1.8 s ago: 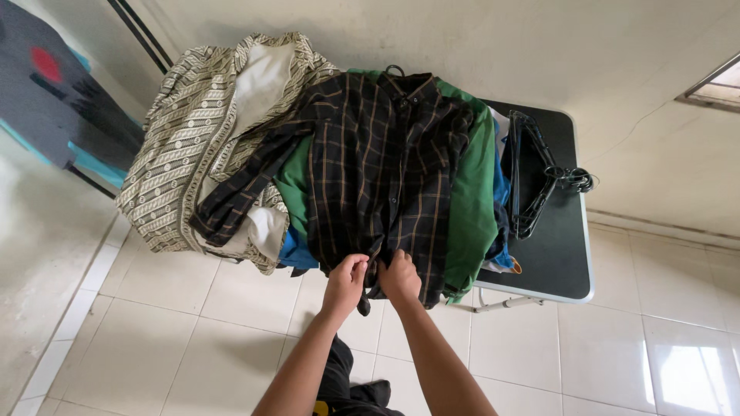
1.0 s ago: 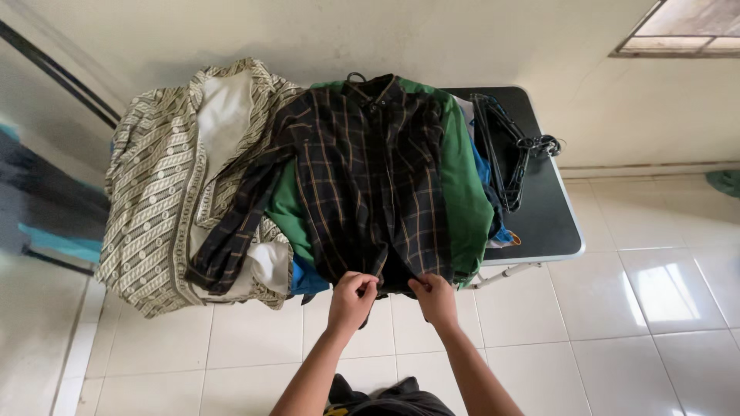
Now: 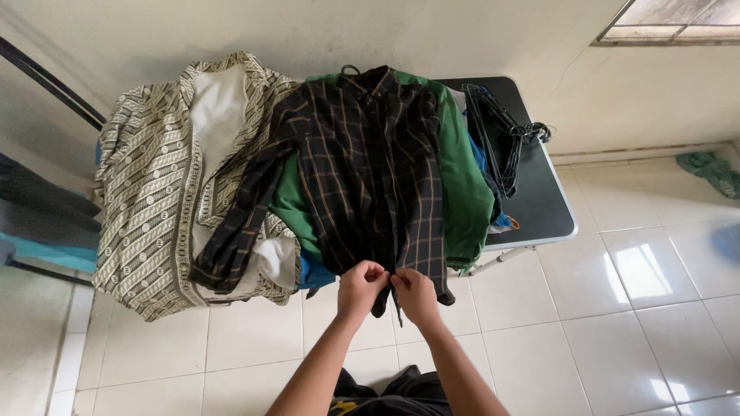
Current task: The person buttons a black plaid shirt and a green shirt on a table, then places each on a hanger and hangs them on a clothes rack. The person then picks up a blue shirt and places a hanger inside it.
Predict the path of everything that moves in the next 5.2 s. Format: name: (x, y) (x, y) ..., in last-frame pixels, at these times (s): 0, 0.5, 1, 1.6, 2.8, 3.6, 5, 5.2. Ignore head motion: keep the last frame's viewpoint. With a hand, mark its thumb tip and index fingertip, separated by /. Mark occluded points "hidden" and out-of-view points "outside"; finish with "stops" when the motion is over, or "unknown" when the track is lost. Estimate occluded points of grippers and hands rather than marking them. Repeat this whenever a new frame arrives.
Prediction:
black plaid shirt on a hanger: (370, 179) (371, 184) (371, 184) (372, 181) (375, 151) (372, 153) (381, 155) (384, 158)
left hand: (387, 273)/(383, 271) (388, 273)/(388, 272) (381, 271)/(377, 272) (359, 270)/(351, 253) (336, 113)/(329, 99) (335, 127)/(328, 126) (346, 93)/(345, 81) (351, 92)/(352, 79)
right hand: (395, 276)/(397, 276) (394, 276)/(395, 276) (392, 276)/(389, 279) (397, 254)/(393, 247) (395, 106)/(398, 99) (387, 93)/(395, 90) (396, 85)/(398, 81) (396, 85)/(401, 70)

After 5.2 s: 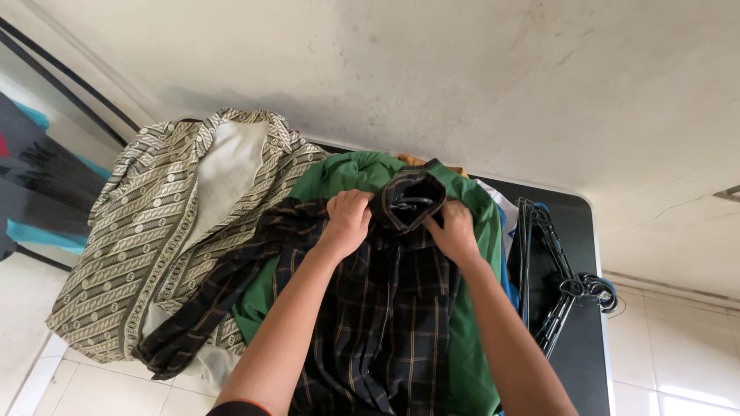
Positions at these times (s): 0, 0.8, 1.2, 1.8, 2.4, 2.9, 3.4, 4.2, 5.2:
black plaid shirt on a hanger: (379, 310) (367, 310) (353, 356) outside outside outside outside outside outside
left hand: (366, 212)/(371, 199) (328, 233)/(308, 226) (301, 304)/(278, 306) outside outside outside outside outside outside
right hand: (425, 219)/(438, 201) (430, 226)/(438, 221) (412, 263)/(423, 253) (295, 399)/(305, 381) outside outside outside outside outside

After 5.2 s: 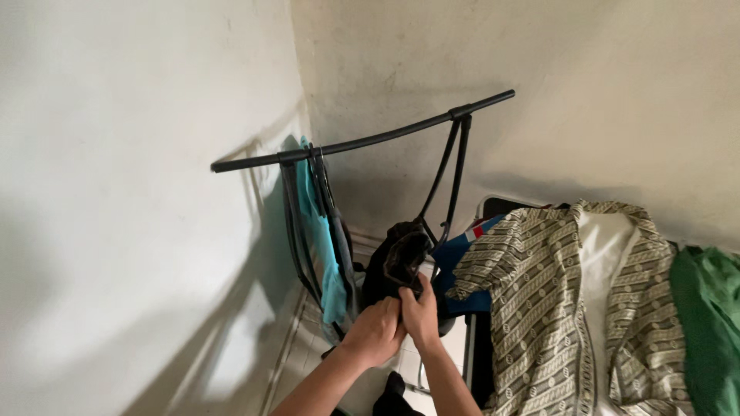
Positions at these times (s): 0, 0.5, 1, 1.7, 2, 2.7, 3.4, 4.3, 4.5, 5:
black plaid shirt on a hanger: (395, 275) (369, 258) (331, 247) (324, 244) (327, 246) (345, 239) (345, 239) (345, 239) (345, 239) hidden
left hand: (403, 321)/(396, 311) (320, 247)/(305, 230) (308, 254)/(299, 237) (309, 262)/(298, 229) (309, 281)/(308, 259) (366, 311)/(366, 311) (448, 352)/(442, 353) (657, 369)/(655, 359) (725, 366)/(727, 358) outside
right hand: (405, 286)/(416, 270) (373, 248)/(379, 230) (324, 226)/(332, 202) (315, 218)/(319, 191) (322, 225)/(341, 193) (395, 284)/(393, 266) (506, 353)/(508, 335) outside outside outside

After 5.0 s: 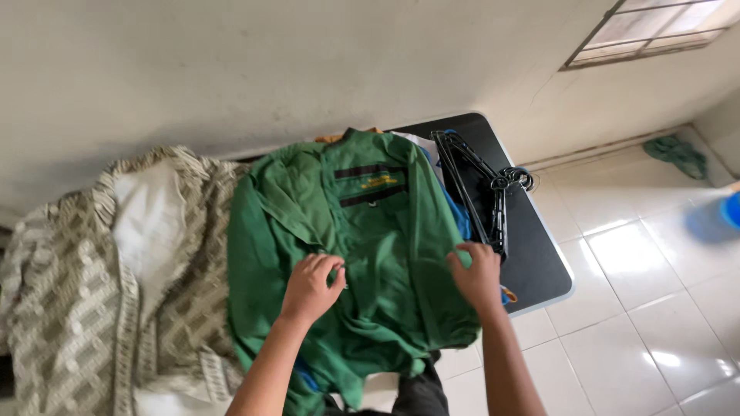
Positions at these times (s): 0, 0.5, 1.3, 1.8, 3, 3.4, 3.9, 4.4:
black plastic hanger: hidden hidden (483, 186) (490, 180) (479, 177) (471, 185) (480, 176) (410, 143)
bunch of black and blue hangers: (476, 191) (476, 191) (474, 187) (476, 187) (470, 190) (465, 193) (471, 189) (475, 176)
left hand: (342, 269)/(340, 262) (485, 238)/(475, 226) (486, 230)/(476, 236) (488, 220)/(480, 226) (474, 212)/(473, 217) (474, 222)/(474, 225) (479, 222)/(475, 226) (429, 214)/(423, 217)
right hand: (451, 256)/(461, 247) (504, 224)/(512, 213) (500, 226)/(508, 211) (502, 219)/(507, 211) (514, 215)/(512, 218) (511, 221)/(510, 223) (510, 224)/(514, 212) (441, 198)/(437, 189)

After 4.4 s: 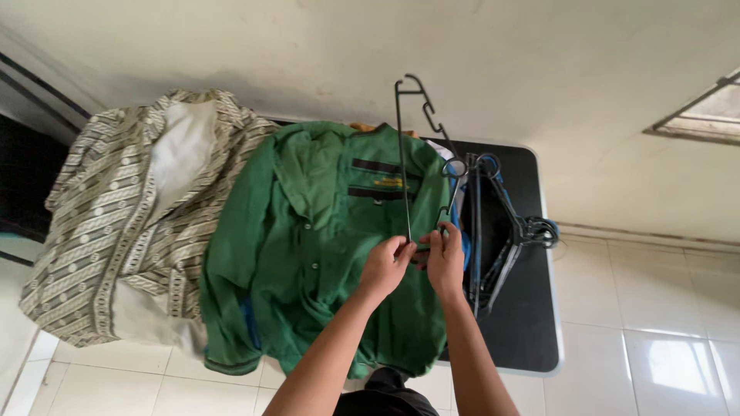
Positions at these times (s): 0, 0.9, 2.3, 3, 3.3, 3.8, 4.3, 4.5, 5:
green long-sleeved shirt: (330, 243) (329, 231) (347, 225) (349, 217) (349, 216) (350, 220) stops
black plastic hanger: (425, 168) (288, 180) (369, 143) (355, 142) (351, 138) (351, 141) (339, 143) stops
left hand: (414, 244)/(410, 244) (227, 193)/(217, 143) (301, 128)/(291, 131) (346, 159)/(339, 122) (333, 173)/(333, 155) (327, 156)/(324, 155) (322, 157)/(317, 152) stops
right hand: (435, 233)/(438, 222) (336, 200)/(336, 191) (404, 179)/(414, 144) (353, 180)/(366, 148) (367, 173)/(377, 141) (358, 166)/(364, 168) (344, 179)/(354, 175) (339, 179)/(356, 176) (344, 191)/(353, 195)

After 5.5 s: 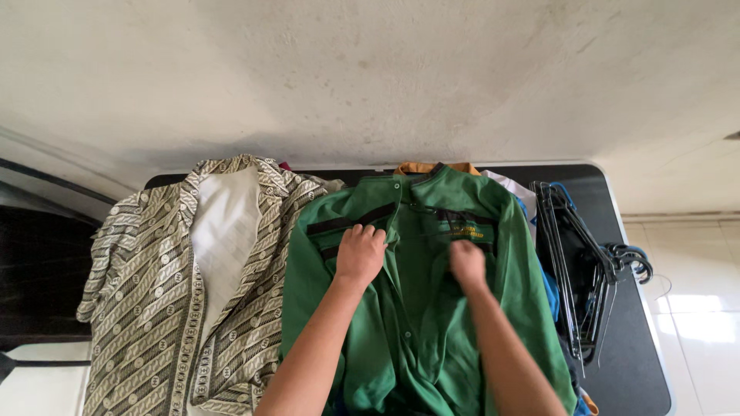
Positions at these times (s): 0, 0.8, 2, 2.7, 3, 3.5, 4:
left hand: (386, 245)/(379, 241) (379, 248)/(381, 248) (401, 272)/(391, 269) (401, 206)/(393, 198) (398, 204)/(397, 195) (400, 205)/(396, 198) (409, 205)/(405, 202)
right hand: (455, 240)/(452, 246) (484, 241)/(479, 240) (397, 206)/(420, 198) (410, 196)/(413, 194) (404, 192)/(419, 195) (413, 194)/(416, 195) (415, 205)/(417, 203)

